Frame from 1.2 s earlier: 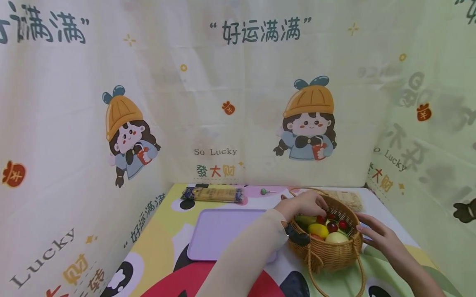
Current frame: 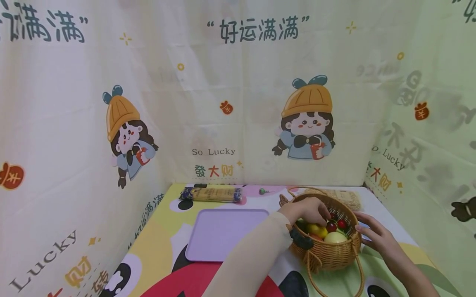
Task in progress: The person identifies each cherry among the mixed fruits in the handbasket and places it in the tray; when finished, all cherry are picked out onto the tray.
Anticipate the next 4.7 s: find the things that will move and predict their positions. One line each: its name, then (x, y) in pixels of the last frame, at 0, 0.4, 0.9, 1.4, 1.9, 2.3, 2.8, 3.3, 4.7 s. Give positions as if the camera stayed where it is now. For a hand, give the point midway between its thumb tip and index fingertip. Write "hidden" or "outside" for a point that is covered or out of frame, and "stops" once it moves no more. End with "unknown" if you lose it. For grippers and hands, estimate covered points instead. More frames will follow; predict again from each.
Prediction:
dark red cherry: hidden hidden (311, 179) (271, 191) (258, 215) (258, 220) stops
left hand: (331, 225) (329, 217) (316, 183) (277, 195) (263, 220) (262, 226) (263, 227) (286, 203) (328, 217)

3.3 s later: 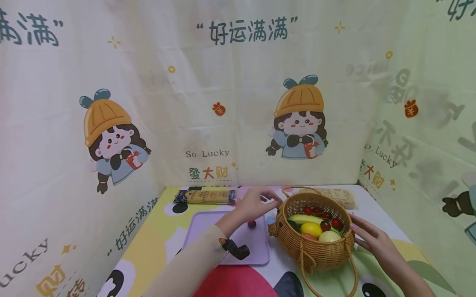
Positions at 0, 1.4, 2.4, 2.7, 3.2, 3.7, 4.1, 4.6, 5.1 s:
bright red cherry: (308, 210) hidden hidden hidden (318, 218) (315, 213) (280, 197) (243, 204) (227, 217)
left hand: (279, 204) (322, 216) (319, 226) (320, 226) (321, 222) (319, 217) (285, 200) (246, 207) (230, 219)

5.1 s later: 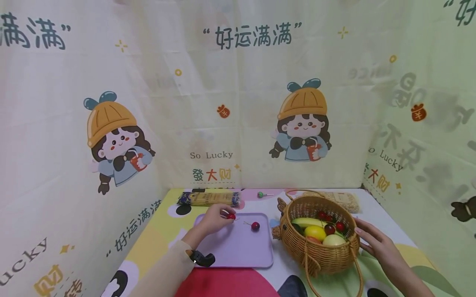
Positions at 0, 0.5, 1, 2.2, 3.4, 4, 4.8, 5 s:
dark red cherry: (329, 229) (329, 229) (329, 229) (329, 229) hidden hidden (336, 223) (332, 219)
left hand: (234, 220) (232, 226) (232, 226) (297, 211) (337, 232) (336, 233) (338, 226) (333, 222)

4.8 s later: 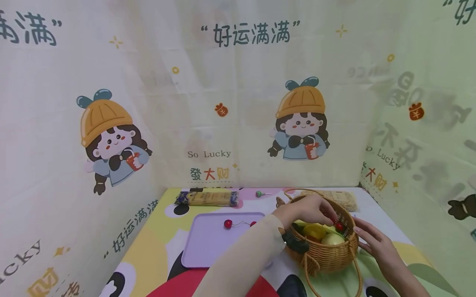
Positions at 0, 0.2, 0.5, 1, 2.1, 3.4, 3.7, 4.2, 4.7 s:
dark red cherry: (335, 223) (331, 218) (312, 212) (257, 191) (211, 217) (210, 222) stops
left hand: (336, 225) (332, 221) (315, 214) (261, 193) (212, 221) (214, 221) (226, 212) (273, 207) (306, 205)

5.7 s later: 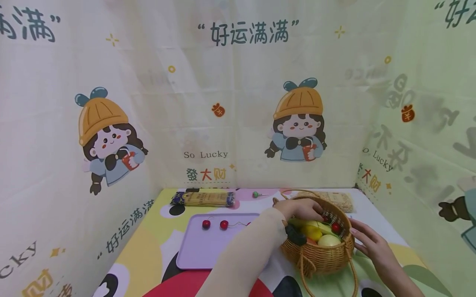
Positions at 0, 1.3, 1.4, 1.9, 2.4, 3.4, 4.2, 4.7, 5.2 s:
red cherry: hidden hidden hidden (317, 214) (288, 207) (250, 251) (251, 257) stops
left hand: (326, 219) (329, 233) (329, 231) (321, 219) (291, 210) (254, 256) (256, 262) (258, 251) (289, 225)

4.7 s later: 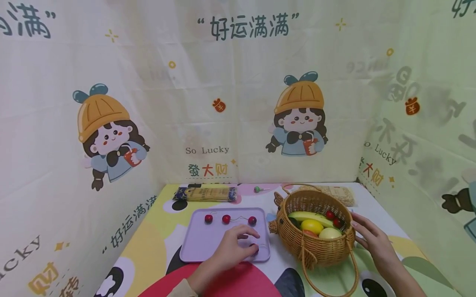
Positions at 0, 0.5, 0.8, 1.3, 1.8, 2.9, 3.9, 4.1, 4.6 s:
dark red cherry: (329, 214) (329, 214) (329, 214) (329, 214) hidden hidden (317, 213) (305, 210) (257, 221)
left hand: (259, 245) (290, 219) (311, 214) (324, 215) (337, 217) (327, 221) (320, 217) (307, 213) (258, 223)

